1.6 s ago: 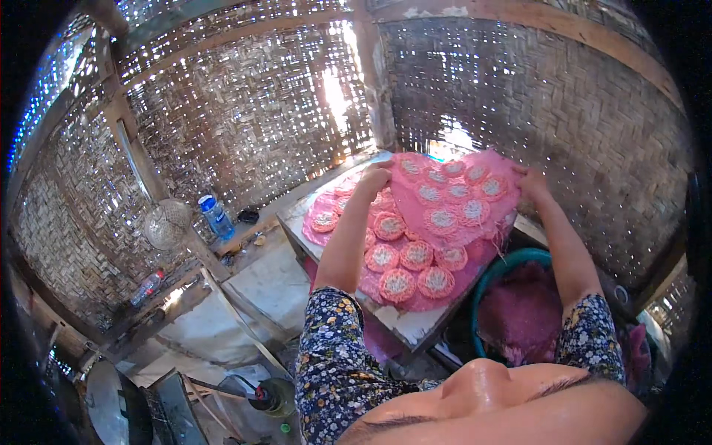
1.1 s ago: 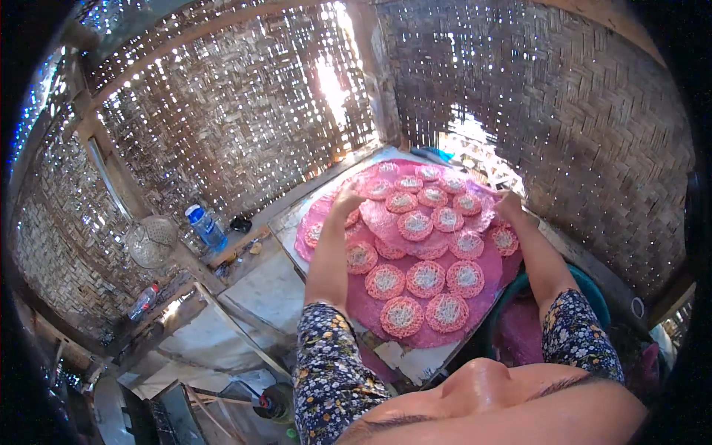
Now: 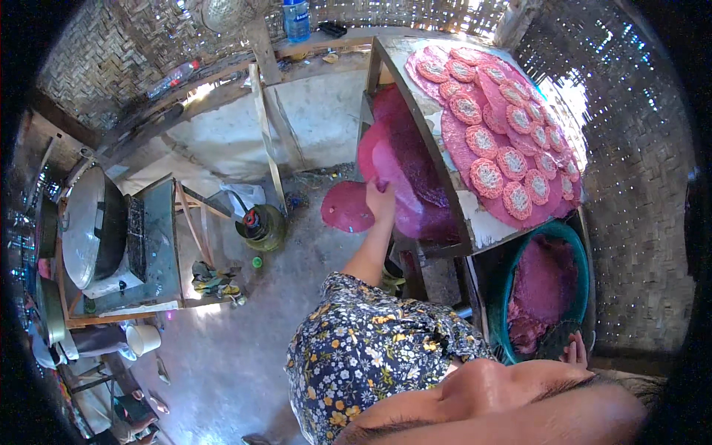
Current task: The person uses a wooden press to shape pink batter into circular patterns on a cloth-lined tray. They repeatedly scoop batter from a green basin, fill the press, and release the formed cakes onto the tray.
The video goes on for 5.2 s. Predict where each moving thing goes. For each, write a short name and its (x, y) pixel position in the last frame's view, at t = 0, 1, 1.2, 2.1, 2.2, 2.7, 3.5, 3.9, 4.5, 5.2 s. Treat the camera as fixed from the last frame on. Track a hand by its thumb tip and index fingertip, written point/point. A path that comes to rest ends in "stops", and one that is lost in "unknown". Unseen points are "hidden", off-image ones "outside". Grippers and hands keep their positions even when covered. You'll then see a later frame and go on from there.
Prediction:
plain round pink cloth: (395, 184) (557, 269) (557, 292) (552, 340) (560, 345) (603, 368) (567, 351) (562, 347) (539, 329) (544, 332)
metal press barrel with dark wooden handles: hidden hidden hidden (478, 291) (478, 291) (478, 291) (478, 291) (478, 291) (478, 291) (447, 267)
left hand: (391, 182)/(375, 177) (570, 270)/(576, 251) (579, 274)/(586, 238) (524, 246)/(527, 221) (525, 248)/(529, 225) (519, 244)/(523, 222) (512, 244)/(515, 224) (512, 255)/(516, 236) (501, 266)/(506, 254) (437, 275)/(429, 262)
right hand: (573, 344)/(577, 333) (553, 299)/(579, 289) (565, 327)/(582, 325) (547, 370)/(561, 373) (554, 369)/(569, 372) (601, 386)/(615, 387) (513, 340)/(527, 327) (525, 351)/(542, 347) (564, 340)/(577, 342) (566, 340)/(583, 331)

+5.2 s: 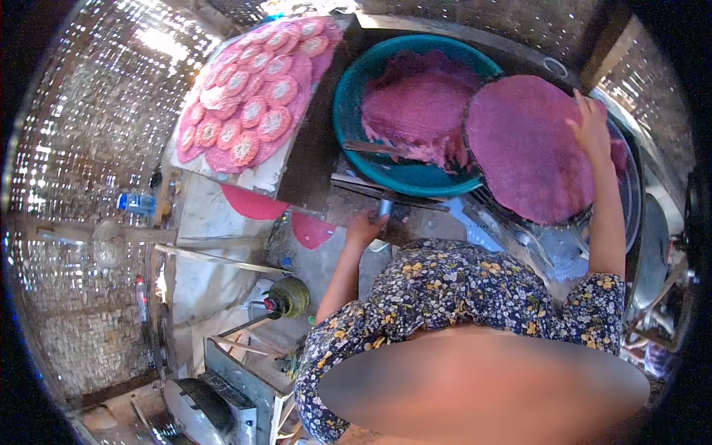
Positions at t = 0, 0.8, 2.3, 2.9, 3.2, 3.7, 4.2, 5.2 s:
plain round pink cloth: (532, 148) (554, 141) stops
metal press barrel with dark wooden handles: (386, 202) (365, 230) (370, 218) (490, 151) (476, 165) (332, 141) (216, 208) (227, 204)
white press plunger with light wooden handles: hidden (367, 214) (352, 202) (528, 237) (554, 232) (501, 103) (278, 153) (303, 172)
white plastic ring mold: hidden hidden (543, 185) (555, 189) (561, 191) stops
left hand: (385, 219)/(372, 215) (376, 231)/(369, 224) (377, 205)/(374, 194) (466, 172)/(460, 157) (440, 194)/(430, 183) (340, 138)/(367, 109) (219, 219)/(221, 190) (225, 229)/(231, 201)
right hand: (571, 122)/(575, 91) (472, 222)/(473, 219) (548, 196)/(546, 176) (504, 219)/(505, 193) (595, 205)/(626, 160) (614, 146)/(619, 117) (510, 188)/(509, 146) (488, 189)/(487, 194)

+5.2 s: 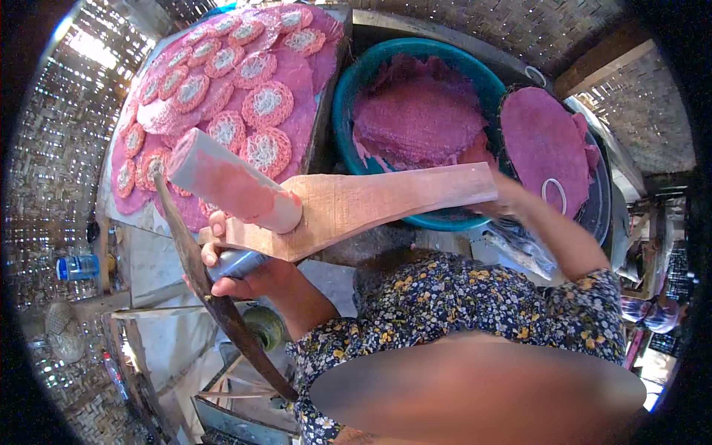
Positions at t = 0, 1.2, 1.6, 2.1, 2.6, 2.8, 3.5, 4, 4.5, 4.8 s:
metal press barrel with dark wooden handles: (214, 276) (216, 278) (211, 275) (211, 277) (364, 178) (384, 173) (328, 137) (343, 134) (374, 154) (348, 141)
white press plunger with light wooden handles: (289, 214) (284, 231) (279, 228) (281, 224) (337, 238) (357, 242) (358, 194) (369, 190) (390, 195) (377, 202)
flat narrow spatula: hidden (509, 168) (472, 177) (485, 173) (531, 197) (539, 194) (622, 195) (595, 198) (549, 198) (548, 143)
left hand: (213, 302)/(209, 264) (207, 289)/(209, 258) (206, 284)/(207, 257) (208, 294)/(201, 258) (373, 188)/(353, 155) (388, 184)/(385, 152) (355, 150)/(348, 128) (364, 149)/(358, 120) (376, 160)/(369, 141) (369, 131)/(368, 112)
right hand: (459, 193)/(457, 197) (491, 184)/(494, 184) (485, 184)/(486, 182) (476, 178)/(476, 172) (532, 170)/(503, 173) (528, 164)/(510, 143) (562, 148)/(575, 127) (549, 155)/(542, 133) (484, 181)/(479, 162) (511, 136)/(519, 109)

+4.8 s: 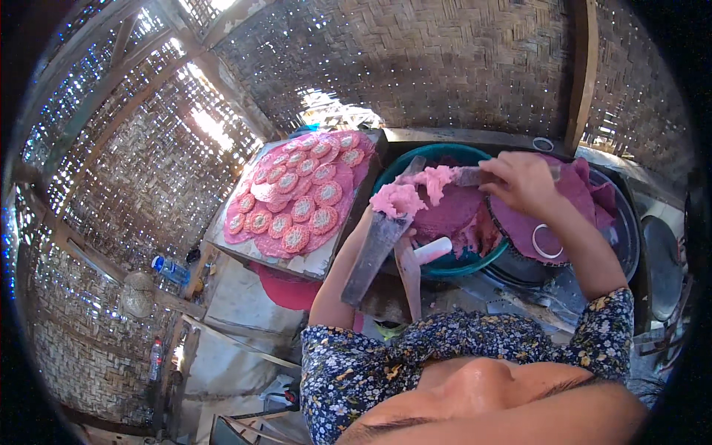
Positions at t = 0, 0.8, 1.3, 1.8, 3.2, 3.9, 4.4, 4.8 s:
metal press barrel with dark wooden handles: (392, 216) (421, 223) (399, 197) (420, 203) (318, 223) (473, 240) (518, 247) (535, 227)
white press plunger with light wooden handles: (412, 258) (405, 270) (435, 243) (443, 238) (407, 240) (562, 237) (567, 247) (566, 220)
flat narrow spatula: (476, 176) (478, 197) (467, 174) (479, 186) hidden hidden (424, 244) (424, 244)
left hand: (404, 209)/(403, 197) (419, 231)/(415, 213) (423, 213)/(412, 191) (428, 203)/(424, 191) (339, 230)/(342, 213) (489, 255)/(486, 207) (525, 267)/(533, 234) (541, 250)/(542, 208)
right hand: (490, 192)/(489, 170) (459, 220)/(460, 207) (481, 194)/(479, 178) (487, 205)/(490, 185) (470, 232)/(432, 258) (542, 270)/(571, 191) (549, 289)/(567, 241) (582, 281)/(562, 243)

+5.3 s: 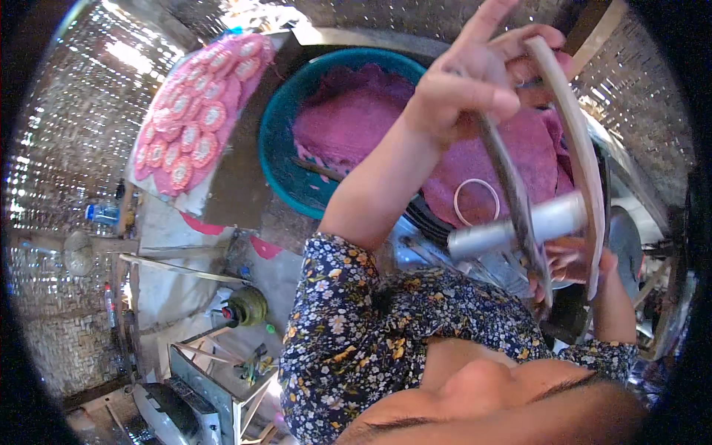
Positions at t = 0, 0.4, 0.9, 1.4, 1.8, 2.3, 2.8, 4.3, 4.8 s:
metal press barrel with dark wooden handles: (517, 228) (509, 201) (493, 188) (504, 203) (489, 158) (330, 177) (284, 193) hidden (471, 156)
white press plunger with light wooden handles: (585, 206) (548, 184) (522, 181) (533, 198) (520, 155) (286, 173) (236, 200) (313, 189) (507, 137)
white plastic ring mold: (476, 202) (476, 202) (476, 202) (476, 202) (476, 202) (474, 217) (476, 217) (454, 170) (454, 170)
left hand: (509, 92)/outside (429, 65)/(475, 63) (404, 58)/(449, 61) (425, 79)/(459, 93) (405, 62)/(455, 62) (349, 156)/(342, 151) (312, 170)/(291, 170) (325, 164)/(320, 151) (376, 16)/(443, 11)
right hand: (603, 264)/(530, 243) (586, 228)/(543, 231) (553, 226)/(529, 215) (557, 244)/(541, 244) (540, 218)/(527, 179) (504, 205)/(508, 206) (503, 206)/(509, 205) (477, 173)/(473, 155) (545, 160)/(508, 186)

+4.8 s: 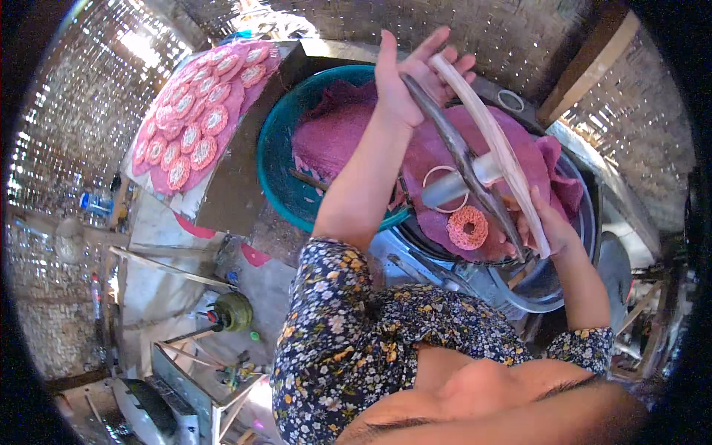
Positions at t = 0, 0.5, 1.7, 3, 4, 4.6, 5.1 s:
metal press barrel with dark wooden handles: (465, 176) (468, 182) (439, 122) (317, 229) (317, 221) (327, 230) (304, 237)
white press plunger with light wooden handles: (501, 159) (492, 166) (479, 136) (277, 217) (279, 216) (289, 220) (265, 231)
white plastic ring mold: (445, 189) (445, 189) (445, 189) (444, 191) (451, 189) (446, 188) (435, 150)
left hand: (385, 37)/(448, 36) (372, 80)/(416, 68) (354, 52)/(411, 41) (308, 193)/(315, 186) (335, 204)/(313, 192) (341, 205)/(318, 192) (295, 224)/(301, 205)
right hand: (536, 182)/(499, 207) (521, 176)/(504, 204) (504, 171)/(496, 179) (480, 207)/(470, 192) (475, 182)/(479, 183) (472, 177)/(477, 178) (462, 145)/(465, 147)

